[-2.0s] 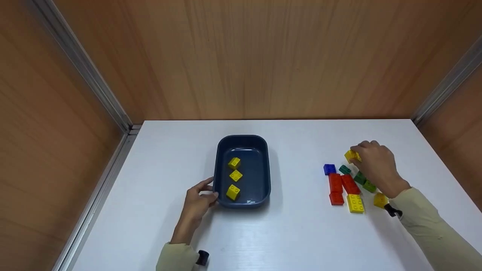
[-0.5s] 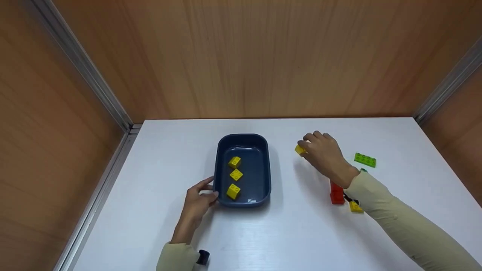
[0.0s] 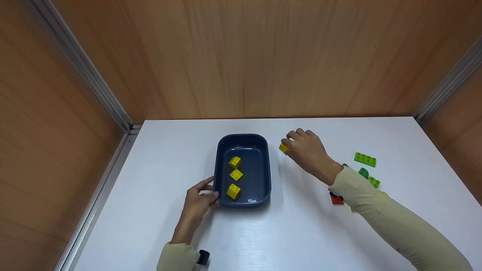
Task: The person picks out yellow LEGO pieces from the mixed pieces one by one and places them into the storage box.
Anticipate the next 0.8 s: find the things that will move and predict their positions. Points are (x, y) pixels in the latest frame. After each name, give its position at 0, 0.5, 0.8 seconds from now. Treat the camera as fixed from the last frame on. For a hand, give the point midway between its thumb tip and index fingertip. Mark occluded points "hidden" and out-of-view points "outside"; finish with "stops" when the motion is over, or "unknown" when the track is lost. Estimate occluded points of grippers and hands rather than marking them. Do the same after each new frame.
square yellow LEGO brick: (284, 148) (268, 149) (261, 152)
right hand: (281, 147) (266, 148) (258, 149)

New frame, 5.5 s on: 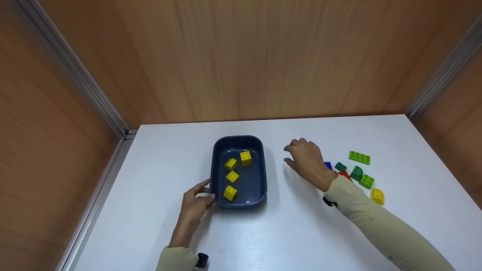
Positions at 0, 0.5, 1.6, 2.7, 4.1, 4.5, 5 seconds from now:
rectangular yellow LEGO brick: hidden hidden (349, 201) (351, 200) (344, 185) (321, 174) (290, 164)
right hand: (281, 155) (304, 162) (339, 187) (346, 203) (337, 186) (314, 175) (284, 164)

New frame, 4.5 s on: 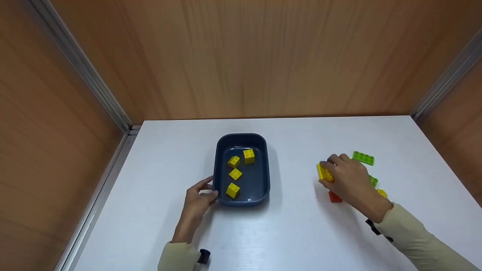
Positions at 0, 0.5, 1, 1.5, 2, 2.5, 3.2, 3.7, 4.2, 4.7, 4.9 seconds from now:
rectangular yellow LEGO brick: (325, 173) (294, 162) (272, 159) (259, 161) (249, 160) (246, 166) hidden hidden (248, 172) stops
right hand: (317, 174) (287, 163) (267, 161) (253, 160) (245, 162) (241, 165) (240, 171) (239, 172) (238, 169) (255, 159) (266, 158)

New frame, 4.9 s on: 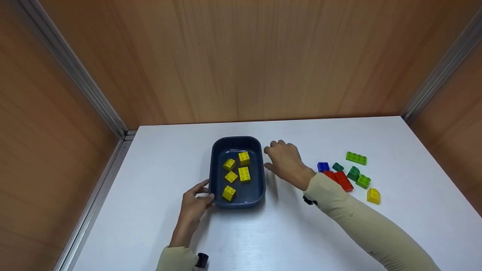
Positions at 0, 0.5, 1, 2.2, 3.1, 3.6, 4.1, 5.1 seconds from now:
rounded yellow LEGO brick: (374, 196) (374, 196) (374, 196) (374, 196) (372, 195) (368, 189) (347, 177) (282, 164)
right hand: (261, 160) (283, 162) (308, 166) (361, 186) (370, 197) (365, 190) (343, 179) (277, 164)

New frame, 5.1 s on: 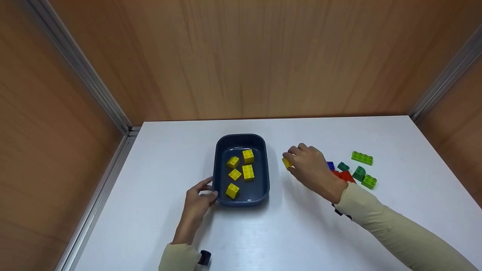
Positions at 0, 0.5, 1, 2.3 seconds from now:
rounded yellow LEGO brick: (287, 163) (268, 162) hidden hidden
right hand: (282, 163) (264, 162) (249, 169) (238, 184)

